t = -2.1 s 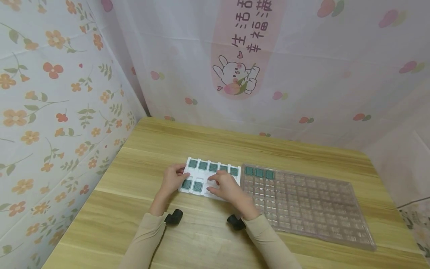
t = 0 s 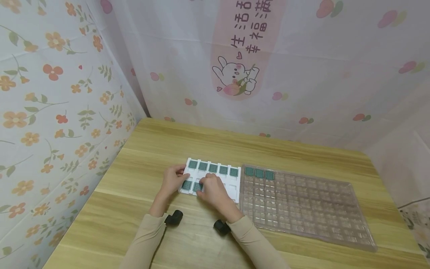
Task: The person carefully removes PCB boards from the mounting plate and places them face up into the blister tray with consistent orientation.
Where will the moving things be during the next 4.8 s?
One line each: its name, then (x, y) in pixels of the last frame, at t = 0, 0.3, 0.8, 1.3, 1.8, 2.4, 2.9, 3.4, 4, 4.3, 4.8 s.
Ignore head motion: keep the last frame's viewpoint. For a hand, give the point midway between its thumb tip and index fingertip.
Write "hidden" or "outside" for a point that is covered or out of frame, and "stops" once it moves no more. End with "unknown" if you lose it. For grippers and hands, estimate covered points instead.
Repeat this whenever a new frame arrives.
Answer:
small green PCB board: (198, 188) (198, 186) (205, 185) (214, 182) (221, 181) (230, 179) (239, 177) (247, 177) stops
right hand: (201, 188) (201, 188) (208, 186) (217, 183) (223, 182) (232, 181) (242, 180) (250, 180) (254, 182) stops

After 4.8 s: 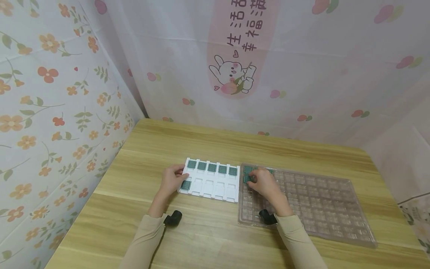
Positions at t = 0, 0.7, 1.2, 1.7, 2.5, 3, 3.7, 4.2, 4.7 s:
right hand: (252, 181) (247, 180) (239, 180) (229, 180) (214, 182) (206, 184) (195, 187) (190, 187) (190, 188)

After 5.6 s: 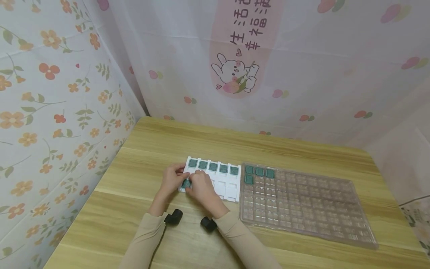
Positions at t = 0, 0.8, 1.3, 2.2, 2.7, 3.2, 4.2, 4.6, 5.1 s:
small green PCB board: (187, 183) (191, 183) (198, 181) (213, 179) (222, 177) (233, 178) (257, 180) stops
right hand: (190, 186) (195, 186) (202, 184) (216, 181) (225, 180) (236, 181) (261, 182) (265, 183) (265, 183)

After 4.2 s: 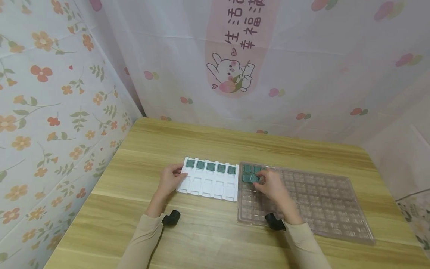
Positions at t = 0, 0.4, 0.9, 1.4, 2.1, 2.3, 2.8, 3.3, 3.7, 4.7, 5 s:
right hand: (258, 181) (262, 182) (262, 181) (262, 181) (257, 177) (254, 175) (245, 173) (238, 171) (236, 171) stops

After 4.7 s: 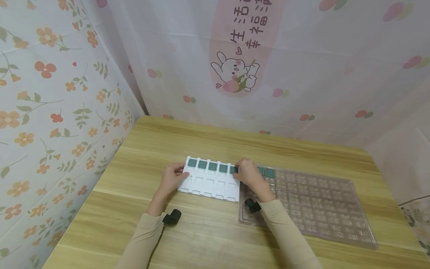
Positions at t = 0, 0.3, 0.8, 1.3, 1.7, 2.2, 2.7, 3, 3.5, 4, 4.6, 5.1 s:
small green PCB board: (234, 170) (234, 170) (234, 170) (238, 170) (244, 171) (253, 174) (263, 178) (269, 181) (271, 181) (271, 182) hidden hidden
right hand: (237, 172) (237, 172) (237, 171) (241, 173) (245, 174) (257, 177) (267, 181) (273, 183) (275, 185) (275, 184) (266, 178) (254, 174)

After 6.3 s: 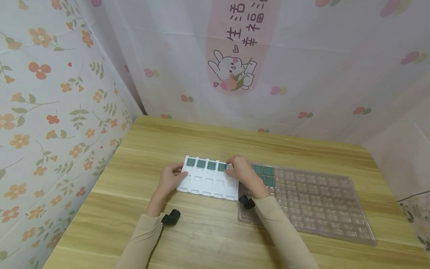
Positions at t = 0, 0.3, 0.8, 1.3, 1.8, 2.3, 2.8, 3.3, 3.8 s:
small green PCB board: (222, 167) (222, 167) (222, 167) (222, 167) (222, 167) (224, 167) (227, 168) (232, 171) (240, 176)
right hand: (228, 168) (226, 168) (225, 168) (225, 169) (225, 169) (226, 169) (230, 170) (234, 174) (242, 180)

